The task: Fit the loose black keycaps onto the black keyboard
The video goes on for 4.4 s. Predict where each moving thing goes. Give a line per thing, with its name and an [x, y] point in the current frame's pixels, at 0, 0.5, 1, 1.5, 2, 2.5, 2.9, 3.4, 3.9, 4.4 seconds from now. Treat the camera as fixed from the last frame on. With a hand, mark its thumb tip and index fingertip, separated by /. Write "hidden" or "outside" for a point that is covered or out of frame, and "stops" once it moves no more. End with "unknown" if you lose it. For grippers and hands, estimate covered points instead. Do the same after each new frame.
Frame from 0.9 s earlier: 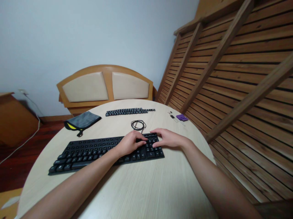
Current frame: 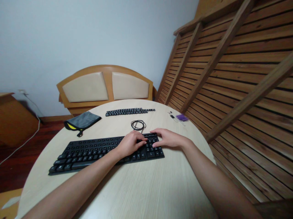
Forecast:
black wired keyboard: [109, 153] [109, 153] [109, 153] [110, 153] [127, 146] [136, 145] stops
black keycap: hidden hidden hidden hidden hidden hidden hidden [149, 112] [159, 123] [161, 134]
left hand: [146, 142]/[148, 141] [145, 142]/[148, 142] [146, 144]/[148, 145] [146, 145]/[147, 146] [140, 157]/[141, 135] [137, 159]/[139, 138] [137, 157]/[138, 138] unknown
right hand: [152, 147]/[148, 133] [153, 148]/[148, 134] [152, 147]/[148, 134] [152, 146]/[148, 134] [165, 142]/[159, 130] [163, 123]/[162, 121] [151, 115]/[149, 111] [150, 114]/[149, 113] [159, 124]/[159, 124] [162, 137]/[163, 137]

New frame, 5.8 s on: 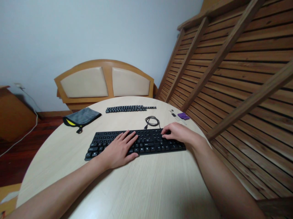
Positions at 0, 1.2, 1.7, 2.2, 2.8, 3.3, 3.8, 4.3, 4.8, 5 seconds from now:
black keycap: hidden hidden hidden [146, 109] [157, 128] [159, 133] [159, 134] stops
right hand: [164, 137]/[161, 137] [164, 137]/[162, 138] [153, 116]/[151, 110] [146, 112]/[147, 109] [157, 128]/[155, 128] [160, 134]/[158, 135] [159, 136]/[159, 136] stops

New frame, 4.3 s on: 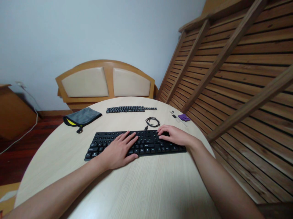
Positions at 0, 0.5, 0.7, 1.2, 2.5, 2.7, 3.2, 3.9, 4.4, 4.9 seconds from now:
black keycap: hidden hidden hidden hidden hidden hidden [144, 110] [146, 112] [154, 126] [157, 134]
right hand: [159, 137]/[159, 137] [158, 138]/[159, 138] [159, 138]/[159, 137] [158, 138]/[159, 138] [164, 131]/[161, 130] stops

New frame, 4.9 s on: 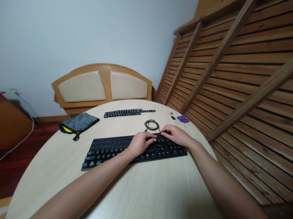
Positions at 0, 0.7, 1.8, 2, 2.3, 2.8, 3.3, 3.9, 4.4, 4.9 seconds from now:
black keycap: hidden hidden hidden hidden hidden hidden hidden [140, 114] [141, 116] [135, 128]
left hand: [156, 140]/[158, 138] [157, 142]/[156, 140] [155, 145]/[158, 145] [155, 146]/[158, 144] [155, 145]/[157, 144] [154, 146]/[155, 145] [146, 132]/[147, 131] [139, 118]/[140, 117] [140, 121]/[142, 122] [132, 128]/[133, 129]
right hand: [161, 133]/[160, 134] [161, 134]/[160, 134] [157, 137]/[154, 134] [156, 139]/[154, 134] stops

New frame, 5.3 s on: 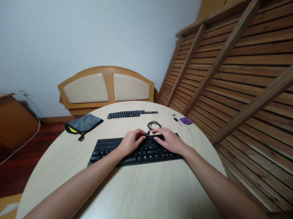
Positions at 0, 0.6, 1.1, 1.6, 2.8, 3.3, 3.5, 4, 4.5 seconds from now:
black keycap: [146, 135] [149, 138] [150, 138] [151, 142] [151, 143] [151, 144] [151, 144] [152, 144] hidden
left hand: [145, 138]/[146, 136] [149, 139]/[148, 140] [147, 139]/[149, 137] [149, 143]/[152, 142] [149, 145]/[152, 145] [149, 146]/[152, 145] [150, 147]/[151, 147] [149, 143]/[152, 144] [138, 123]/[141, 119]
right hand: [155, 138]/[151, 133] [150, 140]/[149, 139] [152, 139]/[150, 138] [153, 142]/[152, 142] [156, 144]/[154, 146] [156, 144]/[154, 146] [155, 145]/[153, 146] [157, 145]/[155, 144] [158, 146]/[156, 145]

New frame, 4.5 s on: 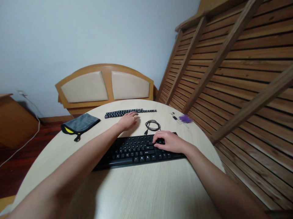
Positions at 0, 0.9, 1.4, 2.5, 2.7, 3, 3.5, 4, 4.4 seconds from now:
black keycap: [137, 114] [139, 119] [139, 132] [147, 143] [147, 143] [147, 144] [147, 144] [144, 144] [144, 145]
left hand: [136, 122]/[139, 118] [137, 121]/[139, 121] [137, 132]/[140, 132] [145, 143]/[147, 142] [145, 144]/[148, 144] [145, 145]/[148, 144] [144, 145]/[147, 144] [142, 144]/[145, 145] [143, 145]/[146, 147]
right hand: [155, 145]/[154, 145] [155, 145]/[154, 145] [153, 144]/[154, 144] [151, 144]/[150, 143] [151, 144]/[150, 143] [151, 144]/[150, 143] [151, 144]/[149, 143] [149, 146]/[145, 146] [147, 145]/[145, 146]

